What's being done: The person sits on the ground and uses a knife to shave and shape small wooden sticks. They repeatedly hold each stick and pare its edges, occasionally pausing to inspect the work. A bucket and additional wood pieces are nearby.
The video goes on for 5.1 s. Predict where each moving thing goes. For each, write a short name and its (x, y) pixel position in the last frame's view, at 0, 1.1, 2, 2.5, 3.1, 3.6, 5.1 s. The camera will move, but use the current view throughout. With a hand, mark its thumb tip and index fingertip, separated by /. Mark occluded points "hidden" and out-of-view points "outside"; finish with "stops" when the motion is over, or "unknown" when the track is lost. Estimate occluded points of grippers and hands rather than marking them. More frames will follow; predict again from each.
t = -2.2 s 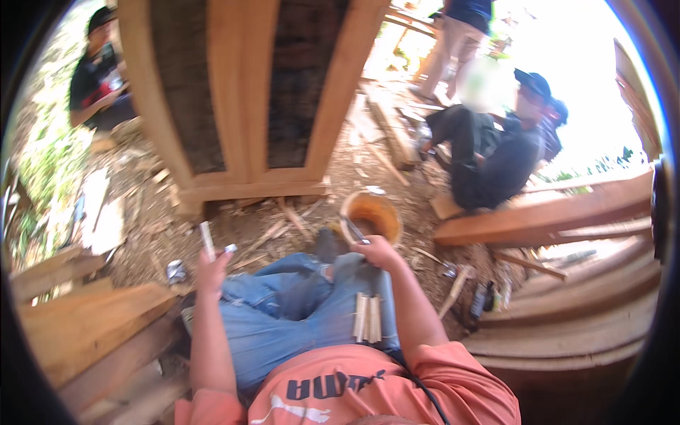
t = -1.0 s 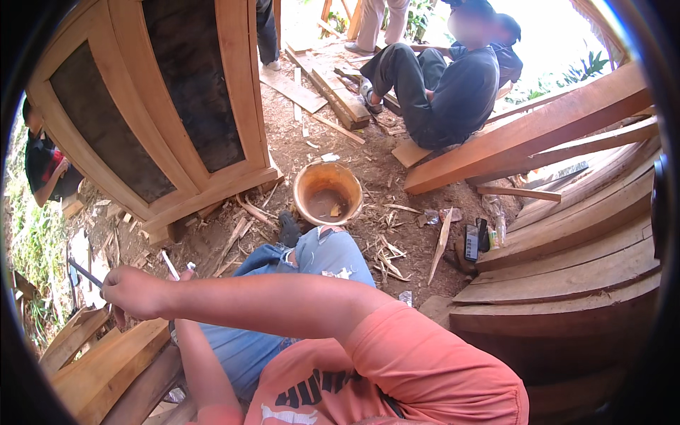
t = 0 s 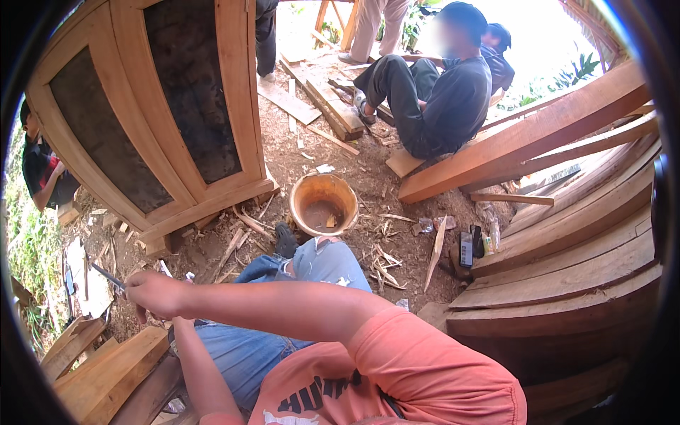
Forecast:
knife with steel blade: (112, 278) (300, 192) (325, 201) stops
small pale wooden stick: (165, 270) (172, 273) (76, 331) hidden hidden hidden (100, 319)
small white earbud: (190, 276) (193, 272) (110, 340) hidden hidden outside (144, 325)
left hand: (188, 280)/(176, 271) (191, 276)/(184, 279) (118, 343)/(104, 331) unknown
right hand: (131, 293)/(132, 299) (305, 205)/(300, 208) (333, 213)/(323, 213) stops

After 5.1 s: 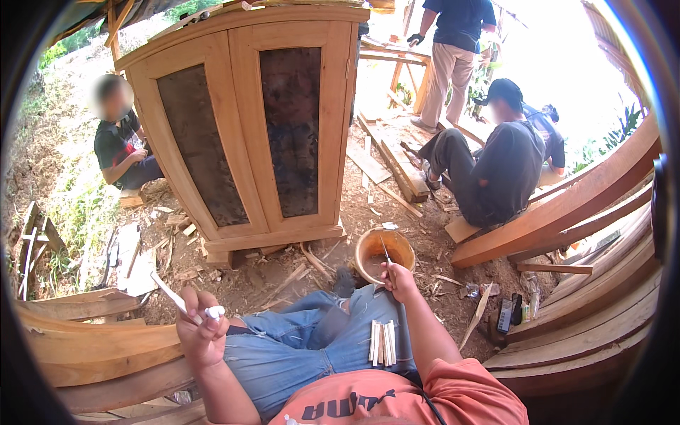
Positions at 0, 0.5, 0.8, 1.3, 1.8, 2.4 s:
small pale wooden stick: (171, 294) (150, 310) (138, 314) (137, 312) (136, 313) (93, 341)
small white earbud: (215, 312) (195, 332) (187, 342) (186, 345) (185, 348) (136, 378)
left hand: (213, 322)/(191, 313) (199, 339)/(174, 323) (192, 349)/(167, 328) (193, 353)/(168, 326) (191, 355)/(167, 325) (146, 379)/(125, 339)

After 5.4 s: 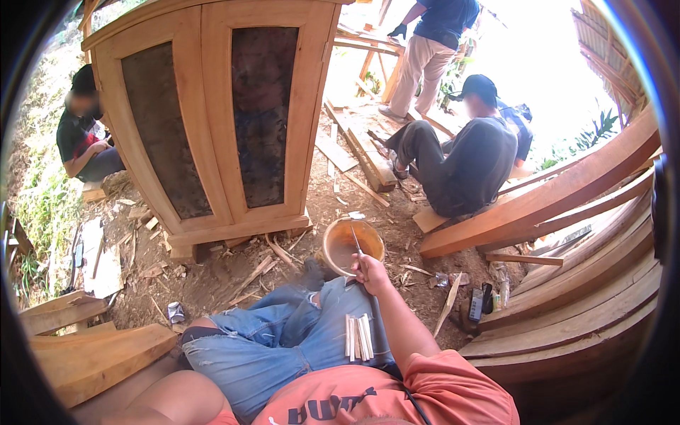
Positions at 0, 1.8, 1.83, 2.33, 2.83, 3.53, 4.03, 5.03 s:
knife with steel blade: (357, 244) (277, 304) (277, 304) (329, 240) (297, 267) (323, 242) (322, 240) (272, 317)
small pale wooden stick: hidden (287, 294) (288, 295) (292, 309) (285, 305) (282, 308) (289, 310) (281, 306)
right hand: (363, 256)/(354, 257) (297, 316)/(309, 309) (298, 315)/(310, 310) (341, 253)/(352, 261) (316, 279)/(327, 286) (336, 256)/(345, 266) (333, 256)/(341, 267) (294, 321)/(312, 319)

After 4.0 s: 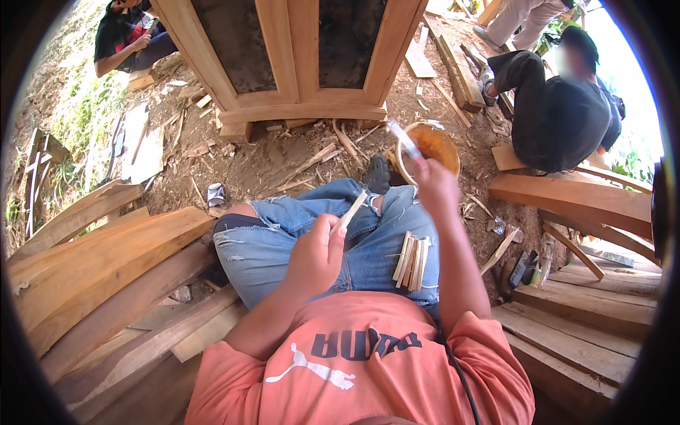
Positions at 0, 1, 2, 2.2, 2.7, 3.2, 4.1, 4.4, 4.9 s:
knife with steel blade: (405, 140) (328, 217) (380, 197) (329, 198) (328, 210) (329, 211) (323, 214) (380, 150) (406, 139)
left hand: (342, 229)/(339, 230) (333, 224)/(335, 230) (331, 224)/(343, 231) (329, 217)/(339, 223) (336, 219)/(344, 221) (335, 222)/(340, 224) (334, 226)/(331, 225) (338, 238)/(335, 237) (336, 237)/(333, 234)
right hand: (414, 162)/(418, 177) (353, 227)/(373, 229) (357, 200)/(361, 203) (352, 216)/(365, 215) (350, 222)/(369, 221) (352, 225)/(372, 227) (344, 229)/(364, 228) (397, 173)/(409, 186) (419, 155)/(423, 172)

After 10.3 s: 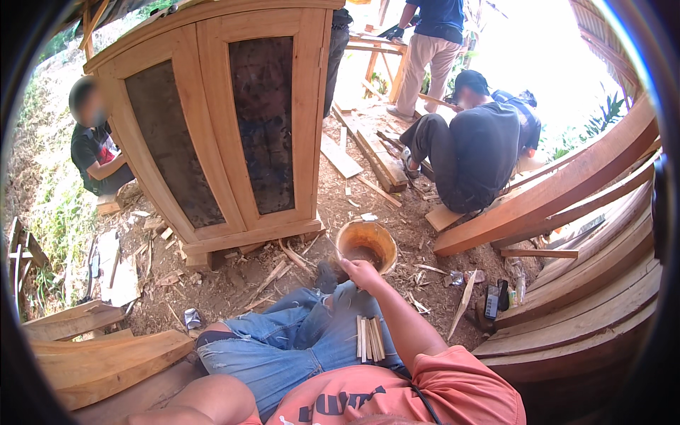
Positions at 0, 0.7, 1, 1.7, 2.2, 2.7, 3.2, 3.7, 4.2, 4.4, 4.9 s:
knife with steel blade: (339, 255) (340, 255) (341, 255) (343, 261) (307, 278) (284, 312) (296, 302) (329, 248) (284, 323) (335, 244) (282, 317)
small pale wooden stick: hidden hidden hidden (157, 315) (261, 296) (296, 303) (291, 315) (302, 321) (298, 313) (290, 316) (298, 309)
right hand: (342, 259)/(345, 274) (342, 259)/(347, 275) (344, 259)/(348, 275) (343, 257)/(347, 271) (320, 291)/(328, 297) (306, 320)/(317, 317) (315, 311)/(328, 311) (337, 269)/(348, 276) (306, 328)/(319, 324) (349, 256)/(361, 268) (304, 320)/(319, 317)

